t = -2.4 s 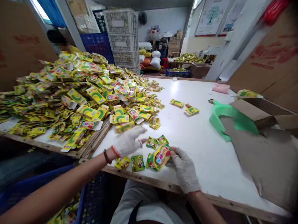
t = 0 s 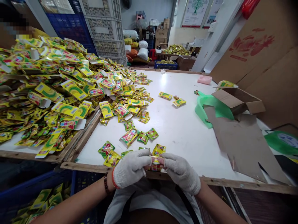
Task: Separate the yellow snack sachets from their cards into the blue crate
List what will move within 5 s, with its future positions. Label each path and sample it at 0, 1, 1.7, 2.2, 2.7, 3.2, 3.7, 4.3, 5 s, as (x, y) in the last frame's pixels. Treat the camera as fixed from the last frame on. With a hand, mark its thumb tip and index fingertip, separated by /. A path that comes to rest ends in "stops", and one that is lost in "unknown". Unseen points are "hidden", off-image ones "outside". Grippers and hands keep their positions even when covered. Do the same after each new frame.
yellow snack carton: (130, 136) (129, 137) (157, 149) (156, 159) (157, 160) (158, 163) (156, 166) (154, 158) (152, 155)
left hand: (150, 165)/(154, 164) (131, 131)/(127, 128) (153, 146)/(147, 136) (154, 153)/(154, 152) (155, 152)/(157, 153) (149, 167)/(155, 168) unknown

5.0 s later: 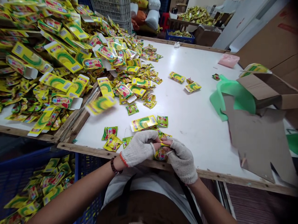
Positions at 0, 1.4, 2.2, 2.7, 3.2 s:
left hand: (161, 144)/(161, 145) (161, 144)/(159, 137) (162, 143)/(158, 149) (161, 139)/(161, 146) (164, 142)/(164, 147)

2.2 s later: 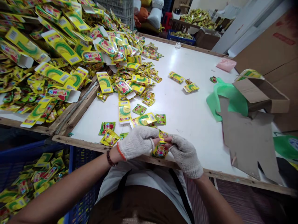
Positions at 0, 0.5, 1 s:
left hand: (159, 139)/(155, 145) (158, 135)/(157, 142) (161, 139)/(161, 143)

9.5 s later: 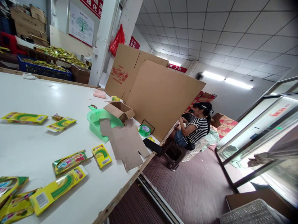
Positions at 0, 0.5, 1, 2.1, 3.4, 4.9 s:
yellow snack carton: (59, 189) (59, 189) (59, 189) (37, 213) outside hidden

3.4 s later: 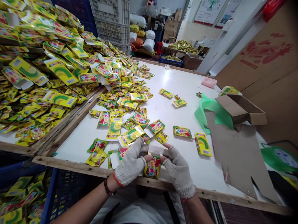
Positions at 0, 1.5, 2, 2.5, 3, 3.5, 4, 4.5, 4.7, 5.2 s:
yellow snack carton: (156, 128) (156, 128) (157, 162) (155, 164) (156, 166) (159, 168) hidden hidden hidden hidden
yellow snack carton: (183, 132) (183, 132) (183, 132) (183, 132) (183, 132) (183, 132) (181, 131) (163, 160) (161, 155) (157, 163)
right hand: (162, 157)/(161, 149) (155, 134)/(152, 125) (163, 163)/(164, 152) (164, 156)/(160, 148) (162, 157)/(159, 155) (166, 169)/(156, 161) (189, 138)/(181, 124) (174, 154)/(169, 148) (177, 152)/(181, 148) (166, 158)/(162, 156)

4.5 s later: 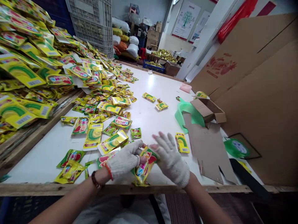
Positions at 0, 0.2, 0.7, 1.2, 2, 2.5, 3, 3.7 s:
yellow snack carton: (145, 164) (144, 159) (141, 167) (137, 171) (138, 173) hidden hidden hidden
yellow snack carton: (182, 142) (182, 142) (182, 142) (182, 142) (182, 142) (164, 143) (140, 162) (141, 171)
left hand: (150, 157)/(149, 152) (144, 156)/(144, 151) (136, 162)/(137, 159) (135, 161)/(138, 161) (123, 173)/(135, 171) unknown
right hand: (156, 156)/(151, 151) (159, 154)/(162, 149) (149, 161)/(145, 160) (146, 161)/(141, 159) (151, 168)/(145, 154) (167, 145)/(167, 133) (146, 159)/(150, 149) (149, 158)/(145, 159)

